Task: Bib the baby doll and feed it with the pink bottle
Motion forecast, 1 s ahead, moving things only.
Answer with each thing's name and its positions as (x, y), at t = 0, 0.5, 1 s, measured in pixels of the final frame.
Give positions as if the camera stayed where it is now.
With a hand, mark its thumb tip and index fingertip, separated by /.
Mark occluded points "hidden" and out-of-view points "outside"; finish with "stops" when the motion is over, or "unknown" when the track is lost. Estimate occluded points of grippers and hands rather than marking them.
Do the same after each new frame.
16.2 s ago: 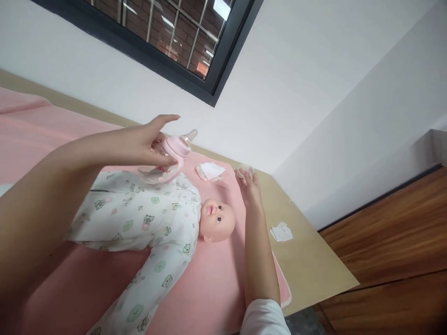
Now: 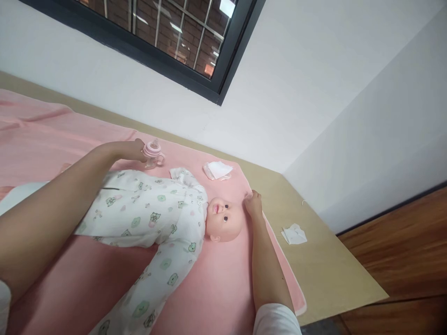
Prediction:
right hand: (248, 198)/(252, 190) (247, 199)/(252, 189) (246, 189)/(248, 184)

